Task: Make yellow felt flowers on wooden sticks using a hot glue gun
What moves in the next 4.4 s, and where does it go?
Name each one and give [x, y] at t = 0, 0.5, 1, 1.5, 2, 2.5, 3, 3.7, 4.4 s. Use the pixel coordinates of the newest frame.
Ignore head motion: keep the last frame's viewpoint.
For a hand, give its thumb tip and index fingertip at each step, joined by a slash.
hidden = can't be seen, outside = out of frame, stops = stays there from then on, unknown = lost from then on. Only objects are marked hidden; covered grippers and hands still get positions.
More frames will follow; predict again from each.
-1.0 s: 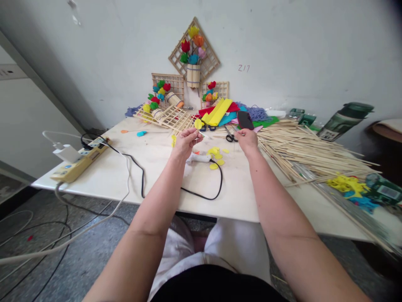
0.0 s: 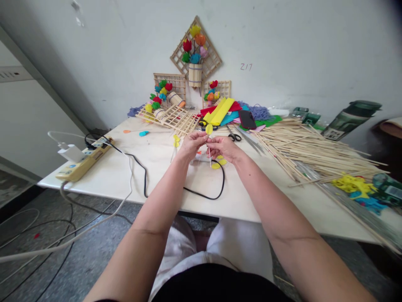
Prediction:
yellow felt petal: [209, 129] [217, 136] [219, 139] [218, 138] [217, 136] [207, 127] [202, 124] [199, 125] [197, 124]
thin wooden stick: [210, 154] [210, 153] [206, 156] [207, 155] [206, 151] [206, 139] [203, 138] [199, 137] [199, 136]
left hand: [209, 136]/[206, 135] [214, 143]/[213, 142] [215, 146]/[215, 145] [215, 146]/[215, 144] [214, 144]/[213, 142] [208, 135]/[205, 134] [203, 131]/[201, 131] [201, 131]/[199, 131] [199, 130]/[198, 129]
right hand: [204, 145]/[209, 147] [219, 130]/[218, 132] [216, 136]/[217, 136] [215, 136]/[218, 136] [213, 132]/[219, 133] [211, 138]/[214, 142] [209, 141]/[212, 144] [206, 146]/[208, 148] [204, 148]/[205, 149]

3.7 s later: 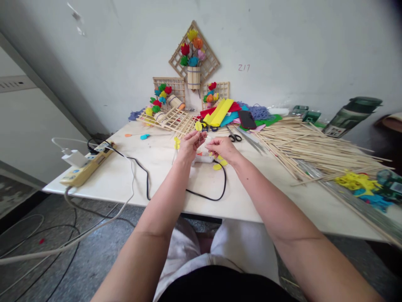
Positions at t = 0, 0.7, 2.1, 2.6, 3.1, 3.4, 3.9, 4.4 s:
yellow felt petal: hidden hidden hidden hidden hidden [223, 149] [217, 139] [211, 139]
right hand: [206, 147]/[208, 149] [204, 150]/[206, 151] [217, 148]/[215, 149] [219, 157]/[221, 156] [222, 155]/[221, 153] [225, 148]/[222, 149] [219, 138]/[217, 136] [212, 139]/[210, 137]

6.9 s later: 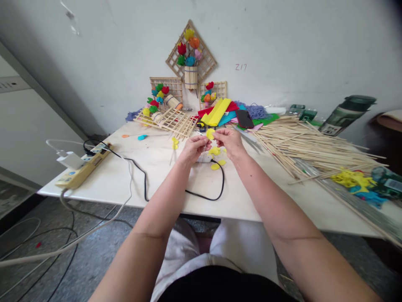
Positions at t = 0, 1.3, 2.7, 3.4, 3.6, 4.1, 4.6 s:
thin wooden stick: [202, 152] [204, 153] [205, 155] [208, 156] [208, 155] [211, 152] [211, 155]
left hand: [210, 139]/[207, 140] [212, 142]/[210, 141] [213, 142]/[211, 142] [215, 144]/[215, 144] [215, 144]/[214, 143] [217, 145]/[214, 146] [218, 146]/[215, 147]

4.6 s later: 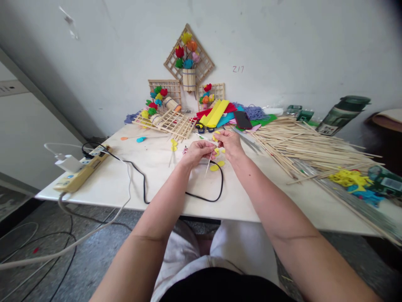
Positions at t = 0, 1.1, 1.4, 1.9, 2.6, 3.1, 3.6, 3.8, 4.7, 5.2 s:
yellow felt petal: [215, 136] [215, 134] [214, 134] [209, 131] [209, 133] [201, 137] [199, 138] [199, 139] [196, 132] [185, 132]
thin wooden stick: [210, 157] [210, 155] [209, 153] [209, 147] [211, 153] [206, 146] hidden hidden [200, 144] [190, 142]
yellow felt petal: [216, 135] [215, 133] [214, 133] [209, 131] [209, 133] [201, 137] [199, 138] [199, 139] [196, 132] [185, 132]
left hand: [216, 148]/[214, 148] [215, 148]/[212, 149] [214, 147]/[211, 148] [213, 142]/[210, 143] [208, 138]/[205, 142] [204, 137]/[201, 143] [199, 134]/[195, 139] [199, 134]/[196, 139] [203, 135]/[200, 140] [193, 131]/[192, 134]
right hand: [212, 133]/[216, 137] [210, 134]/[213, 136] [210, 131]/[213, 135] [213, 137]/[211, 136] [209, 136]/[212, 140] [203, 145]/[205, 149] [203, 151]/[205, 153] [203, 151]/[206, 154] [201, 148]/[205, 151] [201, 152]/[205, 155]

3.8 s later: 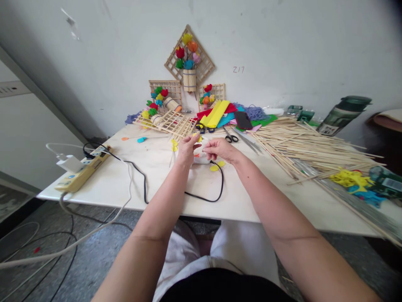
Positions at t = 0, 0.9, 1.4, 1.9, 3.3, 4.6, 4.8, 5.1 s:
yellow felt petal: [199, 139] [196, 133] [186, 132] [186, 133] [188, 138] [184, 121] [178, 123] [177, 133]
thin wooden stick: hidden [201, 144] [191, 142] hidden hidden [190, 135] [183, 137] hidden
yellow felt petal: [199, 139] [196, 133] [186, 132] [185, 133] [188, 138] [185, 121] [179, 123] hidden
left hand: [199, 134]/[196, 140] [203, 135]/[201, 140] [193, 131]/[192, 134] [190, 130]/[190, 134] [188, 128]/[190, 133] [201, 134]/[200, 140] [192, 135]/[190, 138] [177, 147]/[176, 143]
right hand: [203, 151]/[206, 154] [202, 148]/[205, 151] [201, 152]/[205, 155] [202, 153]/[205, 156] [203, 153]/[205, 156] [204, 150]/[206, 153] [206, 148]/[208, 152] [214, 150]/[214, 152]

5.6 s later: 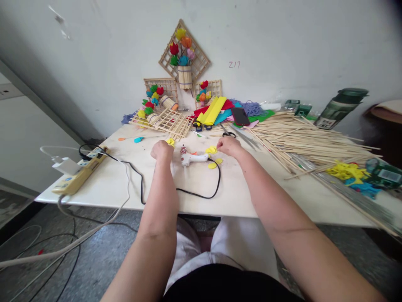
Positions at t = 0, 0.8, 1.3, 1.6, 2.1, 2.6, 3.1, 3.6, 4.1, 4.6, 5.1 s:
yellow felt petal: [210, 150] [210, 150] [210, 150] [212, 149] [202, 136] stops
left hand: [171, 148]/[168, 146] [192, 138]/[194, 140] [196, 140]/[197, 142] [197, 141]/[198, 143] [205, 139]/[203, 141] stops
right hand: [219, 149]/[217, 149] [215, 151]/[212, 149] [214, 149]/[214, 151] [216, 145]/[214, 147] [207, 139]/[207, 141] [207, 140]/[208, 140] [212, 136]/[211, 138] [256, 139]/[256, 138] [253, 141]/[253, 141] [253, 140]/[252, 140] [250, 136]/[246, 136]

